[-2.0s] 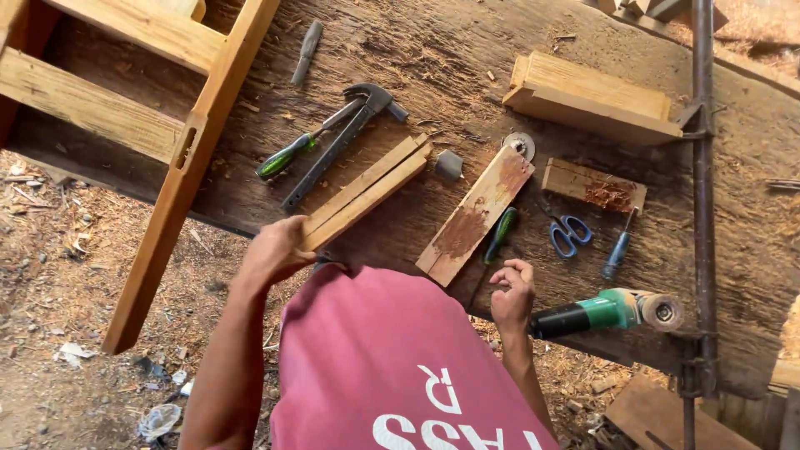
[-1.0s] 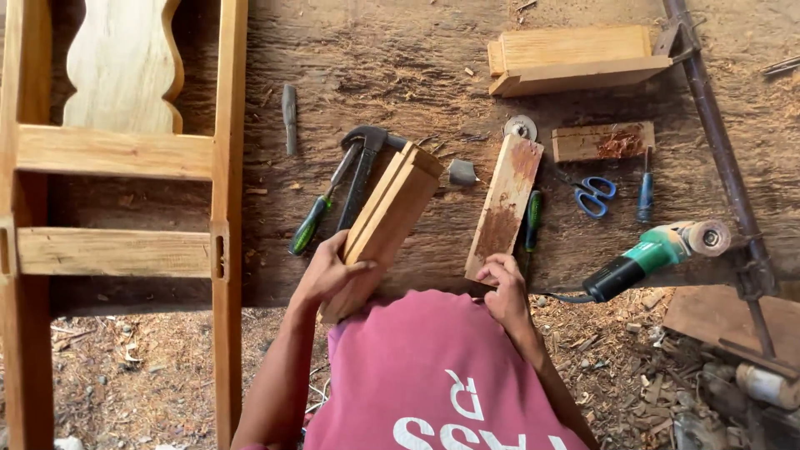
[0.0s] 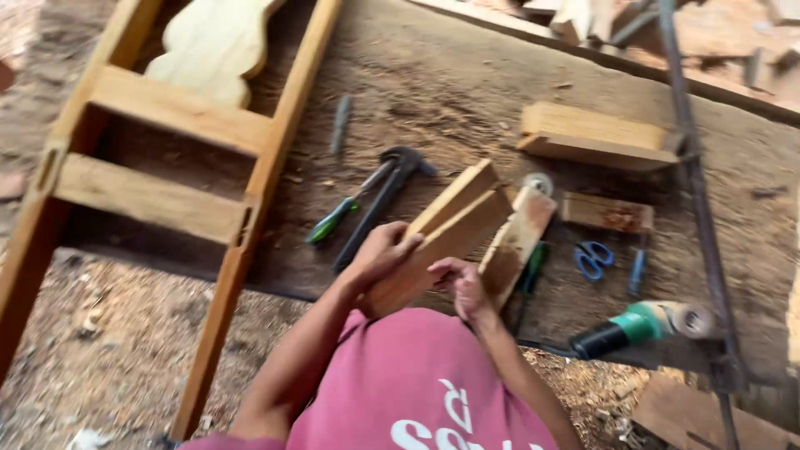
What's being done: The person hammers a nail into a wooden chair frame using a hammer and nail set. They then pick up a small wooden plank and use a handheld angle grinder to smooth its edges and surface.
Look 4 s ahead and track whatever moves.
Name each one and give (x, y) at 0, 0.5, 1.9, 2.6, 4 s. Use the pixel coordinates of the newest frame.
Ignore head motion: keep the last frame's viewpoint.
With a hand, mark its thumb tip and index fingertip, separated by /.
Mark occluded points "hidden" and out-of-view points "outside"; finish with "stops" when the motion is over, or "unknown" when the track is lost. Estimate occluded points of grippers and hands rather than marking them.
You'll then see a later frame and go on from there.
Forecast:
light wooden plank with tenon ends: (440, 252) (453, 248) (500, 293) (496, 293) (549, 325)
light wooden plank with tenon ends: (439, 210) (436, 204) (471, 188) stops
black claw hammer: (380, 200) (380, 200) (392, 183) (429, 122) (467, 99)
green and black handled screwdriver: (349, 205) (349, 205) hidden (423, 114) (440, 97)
left hand: (423, 238)/(417, 236) (410, 227)/(404, 223) (382, 219)/(370, 187) (414, 151)/(408, 127) (437, 228)/(446, 190)
right hand: (449, 281)/(432, 267) (473, 268)/(450, 268) (492, 321)/(484, 310) (490, 321)/(482, 310) (538, 350)/(538, 353)

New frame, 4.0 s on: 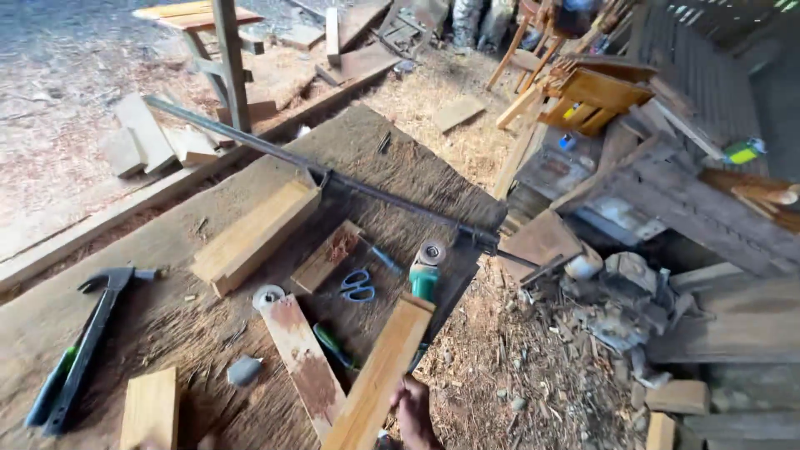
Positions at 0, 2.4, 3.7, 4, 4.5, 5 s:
light wooden plank with tenon ends: (379, 375) outside (287, 434) stops
green angle grinder: (425, 278) (425, 278) (426, 284) (431, 288) (438, 316) (414, 342)
pale plank with reddish-brown stains: (306, 365) (304, 351) (281, 330) stops
left hand: (231, 435)/(200, 401) outside outside/(267, 441) (400, 446)/(385, 434) (455, 376)/(421, 347) (409, 343)/(412, 336)
right hand: (395, 399)/(395, 403) (373, 384)/(360, 392) (417, 314)/(407, 299) (428, 306)/(423, 309) (476, 370)/(423, 321) (449, 380)/(417, 365)

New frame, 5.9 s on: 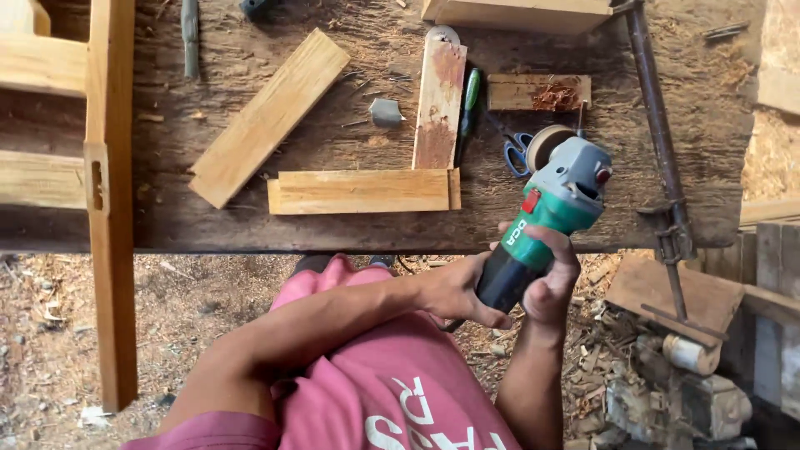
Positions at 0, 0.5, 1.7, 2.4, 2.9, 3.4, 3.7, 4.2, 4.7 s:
light wooden plank with tenon ends: (364, 191) (363, 196) (358, 175) stops
green angle grinder: (545, 222) (535, 241) (491, 237) (488, 233) (490, 239) stops
left hand: (507, 328)/(504, 282) (390, 206)/(383, 177) (395, 195)/(391, 170) (391, 203)/(391, 170) (391, 201)/(389, 170) (392, 201)/(388, 173) (394, 200)/(389, 173) (396, 198)/(390, 172) (394, 202)/(388, 165)
right hand: (535, 303)/(522, 233) (543, 297)/(526, 257) (496, 280)/(475, 259) (492, 278)/(472, 257) (491, 284)/(473, 263) (496, 282)/(477, 262) (489, 287)/(474, 266) (487, 288)/(473, 265) (492, 269)/(480, 257)

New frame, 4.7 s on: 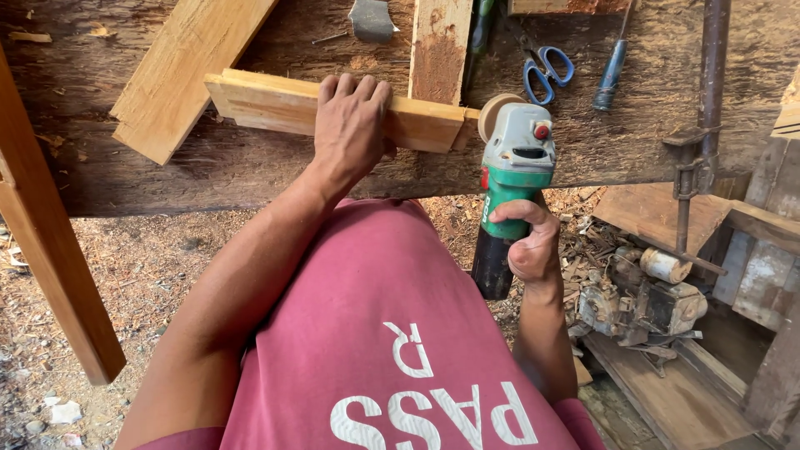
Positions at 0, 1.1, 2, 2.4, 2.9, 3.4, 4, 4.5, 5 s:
light wooden plank with tenon ends: (339, 110) (340, 109) (338, 114) (339, 114) (337, 110) (336, 109) (346, 137) stops
green angle grinder: (512, 194) (514, 189) (506, 196) (515, 198) (507, 192) (498, 186) (535, 211) (509, 223) (502, 219)
left hand: (389, 146)/(381, 99) (391, 146)/(382, 98) (391, 151)/(383, 106) (392, 151)/(384, 105) (389, 139)/(381, 100) (394, 138)/(381, 93) (390, 144)/(399, 109) (378, 155)/(402, 111) (386, 158)/(402, 105)
right hand: (510, 238)/(496, 223) (523, 248)/(498, 215) (513, 243)/(491, 221) (521, 254)/(498, 223) (516, 252)/(492, 217) (505, 235)/(484, 213) (536, 279)/(516, 240) (520, 289)/(493, 254) (510, 269)/(491, 246)

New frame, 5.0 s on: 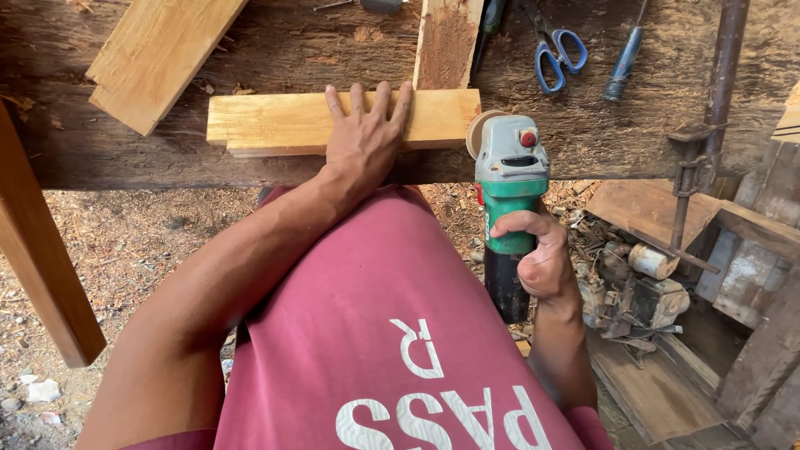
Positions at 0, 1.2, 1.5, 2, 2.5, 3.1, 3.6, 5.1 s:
green angle grinder: (510, 210) (512, 207) (519, 209) (510, 209) (511, 209) (512, 207) (511, 206) (527, 202)
right hand: (516, 263)/(496, 238) (514, 253)/(498, 233) (530, 266)/(505, 234) (529, 271)/(497, 232) (522, 261)/(498, 231) (529, 273)/(499, 230) (512, 255)/(498, 229) (540, 268)/(516, 223)

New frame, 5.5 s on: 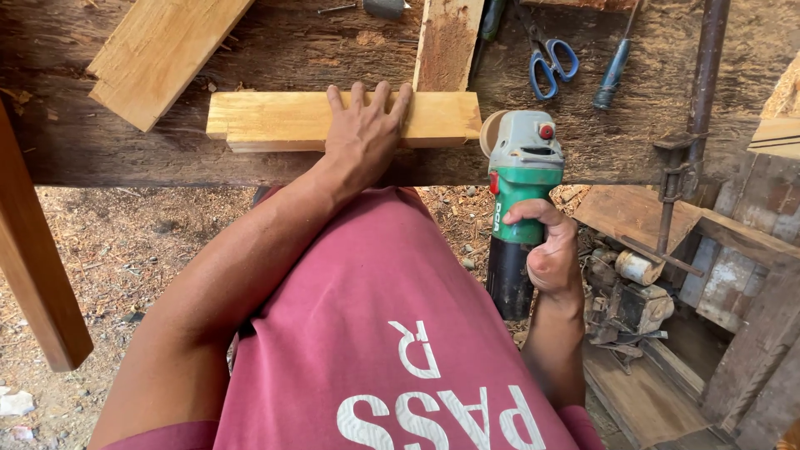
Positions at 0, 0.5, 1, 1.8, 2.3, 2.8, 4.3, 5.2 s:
light wooden plank with tenon ends: (342, 120) (346, 126) (339, 86) (333, 81) (332, 81) (332, 81) (337, 82) (333, 89)
green angle grinder: (521, 205) (527, 205) (544, 181) (515, 167) (517, 165) (520, 167) (534, 167) (523, 175)
left hand: (392, 133)/(405, 82) (375, 156)/(382, 93) (381, 120)/(402, 67) (374, 96)/(397, 63) (374, 100)/(397, 62) (376, 100)/(395, 66) (375, 100)/(397, 60) (369, 107)/(397, 75)
right hand: (539, 264)/(511, 223) (535, 266)/(509, 216) (543, 251)/(518, 206) (514, 209)/(501, 196) (530, 225)/(502, 194) (520, 208)/(506, 195) (550, 229)/(522, 189) (540, 227)/(512, 198)

